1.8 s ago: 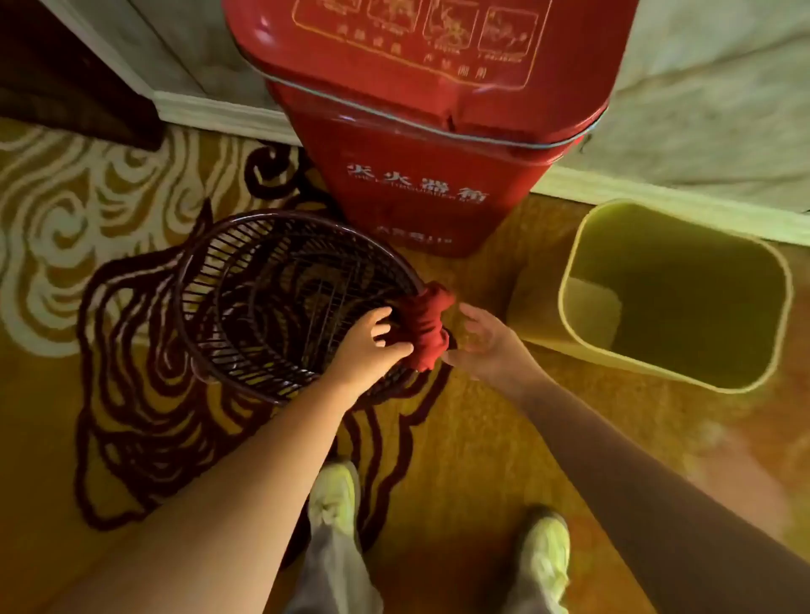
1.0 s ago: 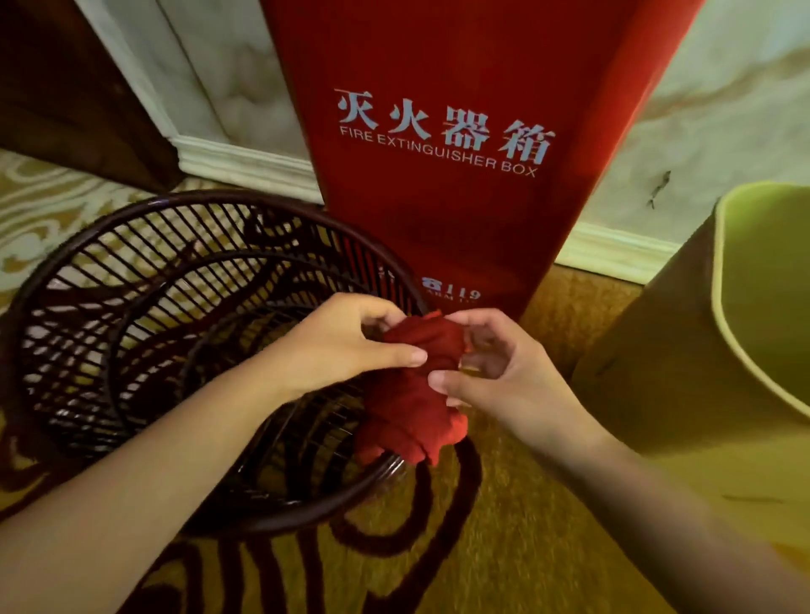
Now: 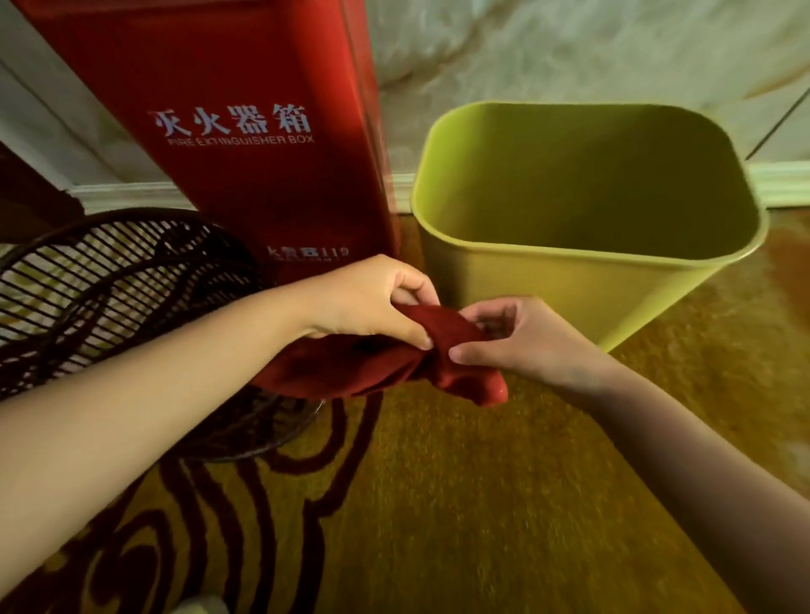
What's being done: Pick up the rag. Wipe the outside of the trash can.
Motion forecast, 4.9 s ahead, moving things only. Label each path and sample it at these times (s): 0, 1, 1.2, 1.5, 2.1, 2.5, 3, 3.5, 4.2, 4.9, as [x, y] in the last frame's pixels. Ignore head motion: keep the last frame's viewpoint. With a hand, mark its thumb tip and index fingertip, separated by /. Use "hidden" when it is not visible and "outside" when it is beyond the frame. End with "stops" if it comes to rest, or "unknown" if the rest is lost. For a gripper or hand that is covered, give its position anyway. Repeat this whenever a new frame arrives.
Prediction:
red cloth rag: [399, 357] [615, 364] [703, 312] [675, 140] [599, 172] [623, 286] [670, 222] [684, 189] [745, 248] [725, 188]
yellow plastic trash can: [582, 222] [545, 238] [496, 247] [483, 252] [491, 248] [491, 249] [504, 247] [526, 233] [533, 192] [475, 190]
left hand: [431, 348]/[443, 324] [525, 175]/[552, 164] [487, 160]/[509, 148] [480, 149]/[502, 136] [448, 159]/[479, 142] [449, 168]/[477, 151] [531, 136]/[550, 120] [537, 148]/[571, 106] [599, 95]/[625, 83] [616, 118]/[595, 119]
right hand: [447, 357]/[439, 338] [652, 312]/[640, 291] [767, 236]/[772, 206] [598, 125]/[590, 86] [550, 132]/[574, 104] [586, 239]/[633, 237] [621, 161]/[629, 156] [608, 174]/[653, 123] [693, 226]/[713, 216] [623, 153]/[649, 116]

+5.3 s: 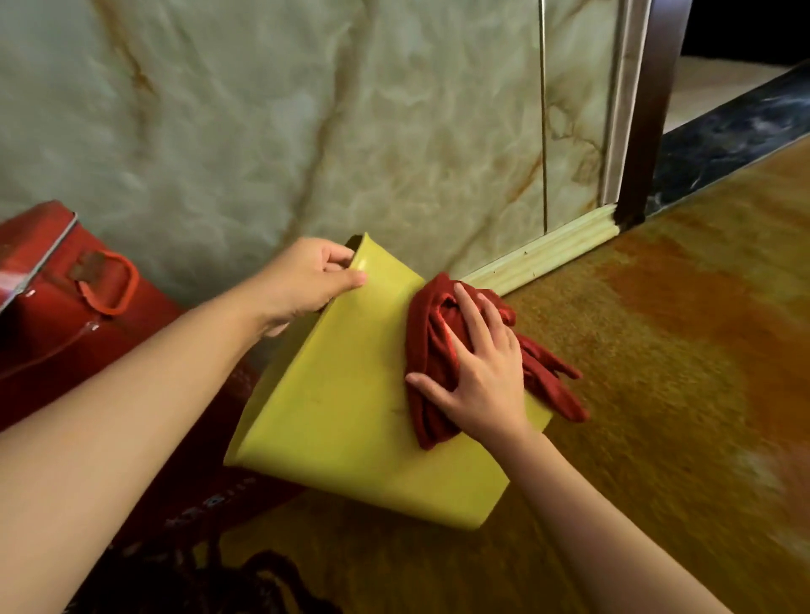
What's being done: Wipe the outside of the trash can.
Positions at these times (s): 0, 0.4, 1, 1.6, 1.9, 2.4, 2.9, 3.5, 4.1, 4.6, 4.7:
red cloth rag: [475, 357] [464, 358] [480, 371] [491, 385] [496, 390] [456, 365] [422, 342] [479, 396] [528, 404] [498, 384] [475, 369]
yellow plastic trash can: [377, 386] [373, 358] [371, 353] [373, 355] [377, 359] [372, 397] [382, 388] [359, 344] [404, 347] [388, 332] [386, 325]
left hand: [366, 276]/[378, 285] [316, 348]/[321, 358] [338, 320]/[345, 330] [349, 336]/[359, 315] [337, 410]/[320, 420] [374, 348]/[390, 339] [313, 340]/[333, 347] [316, 313]/[332, 300] [403, 270]/[406, 277] [333, 338]/[336, 332] [356, 326]/[370, 324]
right hand: [409, 369]/[435, 315] [395, 377]/[397, 332] [429, 337]/[440, 313] [455, 340]/[465, 320] [458, 333]/[464, 317] [414, 322]/[420, 282] [333, 338]/[336, 292] [413, 378]/[419, 344] [508, 369]/[518, 345] [455, 357]/[463, 323] [416, 356]/[421, 319]

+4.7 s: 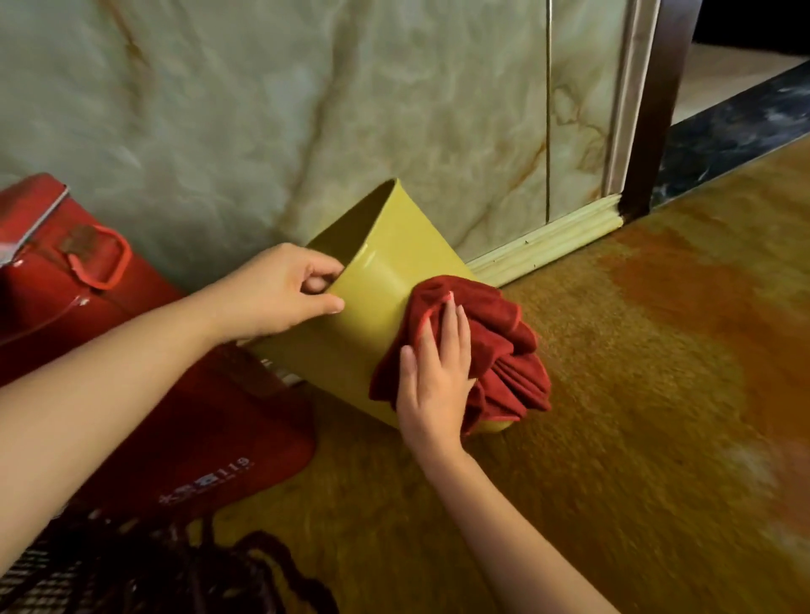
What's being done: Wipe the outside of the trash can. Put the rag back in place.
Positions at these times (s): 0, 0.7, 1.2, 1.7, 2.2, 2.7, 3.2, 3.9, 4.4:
red cloth rag: [466, 354] [483, 386] [494, 457] [463, 502] [439, 526] [407, 579] [351, 597] [67, 612] outside
yellow plastic trash can: [376, 306] [383, 345] [399, 352] [394, 353] [366, 362] [371, 358] stops
left hand: [346, 307]/[361, 305] [346, 314]/[370, 283] [348, 334]/[367, 300] [336, 282]/[350, 255] [312, 398]/[327, 376] [343, 552]/[334, 483] [352, 589]/[337, 519] outside outside
right hand: [406, 340]/[414, 303] [464, 375]/[495, 331] [486, 419]/[497, 377] [448, 456]/[457, 408] [426, 483]/[431, 430] [401, 539]/[391, 480] [368, 572]/[314, 507] [236, 558]/[202, 491] [90, 564]/[38, 548]

